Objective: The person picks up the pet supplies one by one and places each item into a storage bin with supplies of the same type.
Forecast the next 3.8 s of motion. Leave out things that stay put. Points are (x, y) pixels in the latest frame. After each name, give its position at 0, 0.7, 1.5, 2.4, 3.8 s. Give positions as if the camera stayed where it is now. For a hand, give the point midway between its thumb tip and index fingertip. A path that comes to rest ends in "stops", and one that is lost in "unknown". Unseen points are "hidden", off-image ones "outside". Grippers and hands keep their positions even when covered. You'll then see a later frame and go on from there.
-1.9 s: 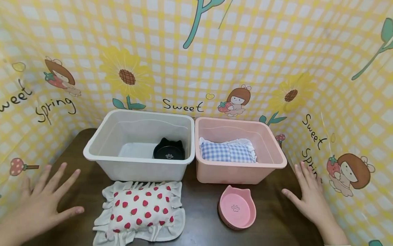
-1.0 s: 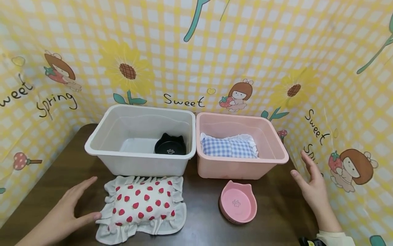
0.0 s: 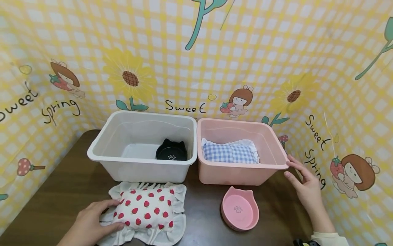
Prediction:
white ruffled strawberry-print pillow: (146, 208) (142, 213) (151, 210) (181, 179) (233, 124)
left hand: (118, 212) (111, 214) (115, 210) (140, 169) (207, 116)

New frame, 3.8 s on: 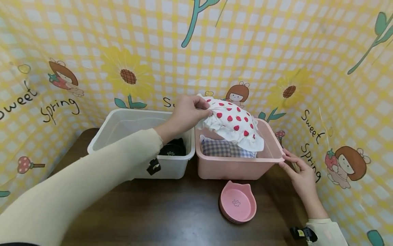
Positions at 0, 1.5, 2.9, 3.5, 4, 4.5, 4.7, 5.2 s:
white ruffled strawberry-print pillow: (230, 120) (235, 144) (230, 145) stops
left hand: (204, 112) (219, 136) (219, 180) (214, 186) (219, 185) (221, 185) (221, 185) (221, 189)

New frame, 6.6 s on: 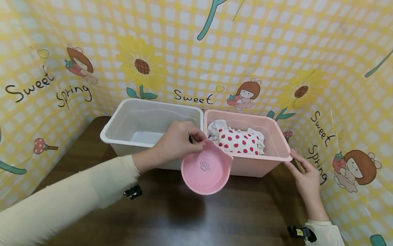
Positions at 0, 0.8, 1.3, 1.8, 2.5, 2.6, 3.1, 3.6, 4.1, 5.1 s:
pink cat-ear pet bowl: (206, 167) (172, 123) (158, 121) (148, 129) (146, 136) (147, 135) (148, 137) stops
left hand: (200, 143) (165, 105) (150, 105) (141, 115) (139, 122) (139, 122) (141, 124) (140, 123) (144, 117) (122, 127)

